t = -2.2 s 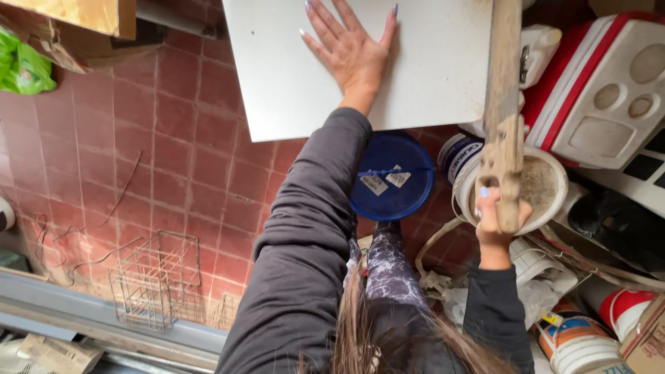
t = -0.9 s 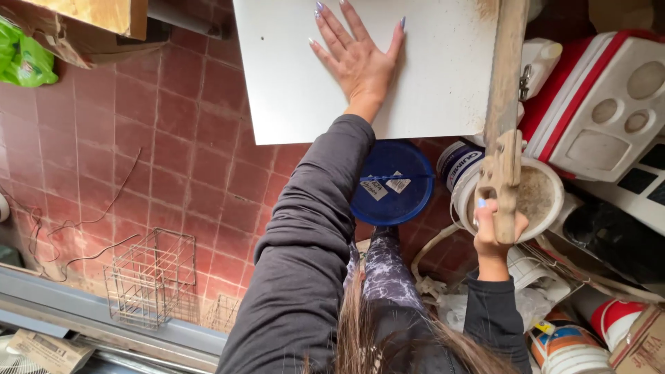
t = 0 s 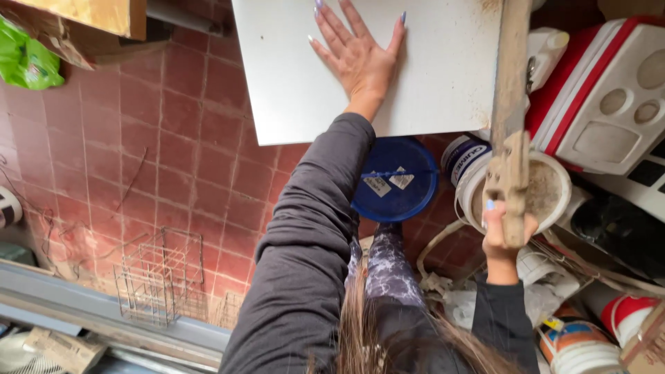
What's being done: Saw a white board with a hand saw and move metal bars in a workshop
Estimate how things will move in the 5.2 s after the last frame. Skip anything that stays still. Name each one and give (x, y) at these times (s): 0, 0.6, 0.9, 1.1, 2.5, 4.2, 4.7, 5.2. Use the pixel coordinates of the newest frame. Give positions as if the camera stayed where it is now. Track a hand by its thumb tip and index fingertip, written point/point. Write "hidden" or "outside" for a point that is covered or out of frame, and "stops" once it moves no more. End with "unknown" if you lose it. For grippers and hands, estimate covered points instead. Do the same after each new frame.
hand saw with wooden handle: (510, 93) (502, 102) (502, 103) (506, 91) (538, 29) (508, 41) (507, 84) (513, 88)
left hand: (402, 23)/outside (398, 25)/(337, 2) (399, 27)/(335, 2) (398, 25)/outside (384, 21)/(335, 2) (386, 24)/(342, 14) unknown
right hand: (500, 207)/(492, 208) (498, 215)/(490, 214) (494, 218)/(488, 223) (501, 206)/(489, 214) (523, 142)/(532, 156) (490, 148)/(499, 117) (486, 195)/(512, 178) (489, 210)/(491, 202)

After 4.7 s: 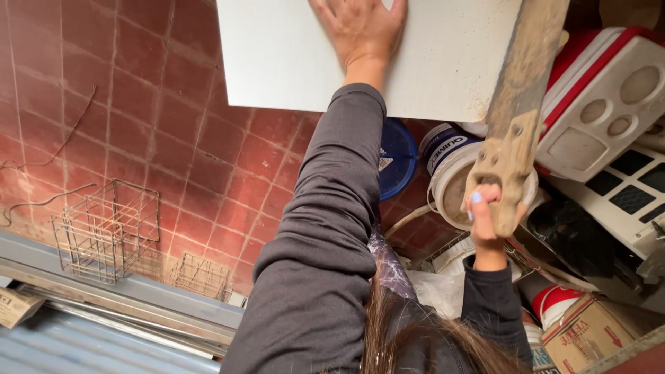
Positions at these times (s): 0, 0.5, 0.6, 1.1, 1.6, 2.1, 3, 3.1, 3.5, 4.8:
hand saw with wooden handle: (525, 78) (524, 83) (510, 97) (511, 93) (514, 70) (515, 71) (511, 69) (514, 54) (512, 61) (555, 8)
right hand: (477, 195)/(507, 181) (473, 208)/(476, 199) (467, 221)/(489, 206) (469, 216)/(505, 189) (474, 198)/(480, 192) (474, 193)/(469, 203) (476, 198)/(476, 203) (500, 192)/(491, 169) (480, 193)/(477, 194) (513, 177)/(504, 189)

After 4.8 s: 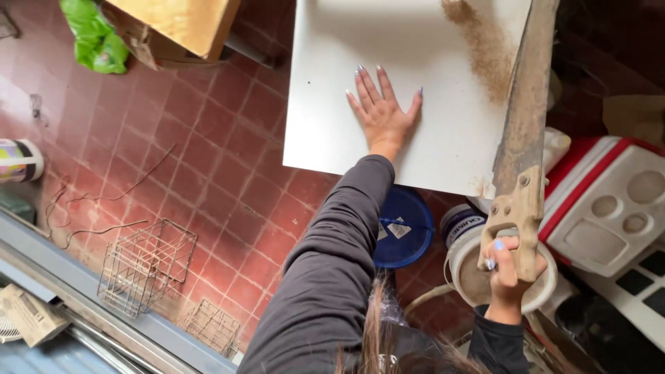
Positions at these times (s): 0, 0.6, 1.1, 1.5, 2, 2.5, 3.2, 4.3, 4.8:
hand saw with wooden handle: (525, 125) (518, 99) (512, 101) (512, 105) (520, 104) (506, 106) (520, 133) stops
left hand: (420, 95)/(379, 68) (418, 93)/(380, 68) (417, 92)/(380, 67) (417, 92)/(380, 66) (417, 92)/(379, 66) (418, 91)/(380, 65) (429, 105)/(390, 74) (404, 201)/(388, 167) (449, 274)/(442, 248)
right hand: (498, 244)/(492, 255) (465, 240)/(468, 246) (458, 238)/(462, 249) (457, 236)/(462, 248) (463, 238)/(466, 248) (438, 231)/(446, 242) (436, 279)/(481, 289) outside outside

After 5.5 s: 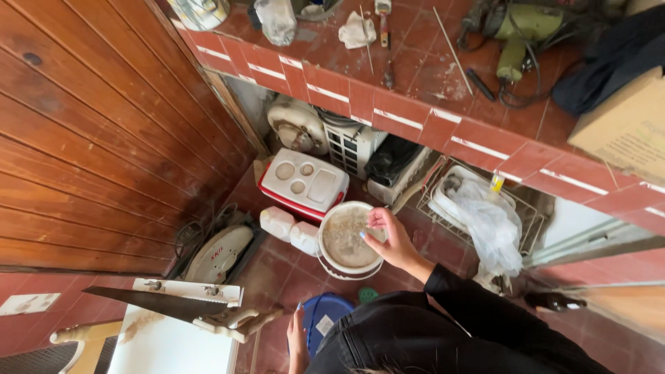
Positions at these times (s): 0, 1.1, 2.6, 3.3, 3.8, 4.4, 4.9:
left hand: (297, 309)/(301, 304) outside/(291, 359) outside outside unknown
right hand: (362, 234)/(367, 218) outside/(407, 363) outside outside outside unknown

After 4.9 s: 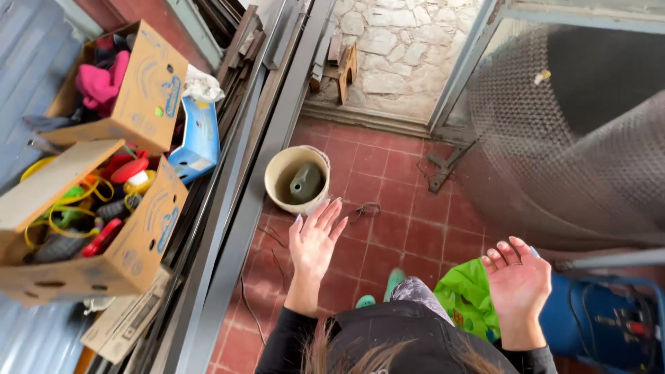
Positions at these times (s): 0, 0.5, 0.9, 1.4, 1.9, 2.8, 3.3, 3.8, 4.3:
left hand: (300, 218)/(327, 203) (315, 85)/(332, 76) (309, 24)/(320, 22) outside outside outside outside outside outside
right hand: (529, 256)/(514, 243) (500, 45)/(488, 45) outside outside outside outside outside outside outside

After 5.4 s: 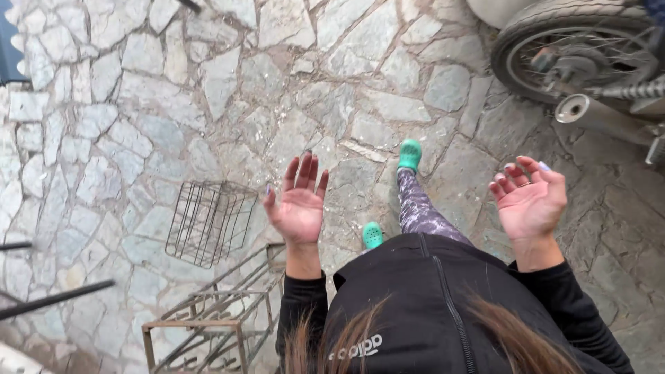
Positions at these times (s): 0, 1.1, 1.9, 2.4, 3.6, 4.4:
long gray wooden plank: outside outside outside outside outside (453, 86)
left hand: (270, 189)/(294, 159) outside outside outside outside outside
right hand: (540, 167)/(519, 157) outside outside outside outside (408, 79)/(429, 97)

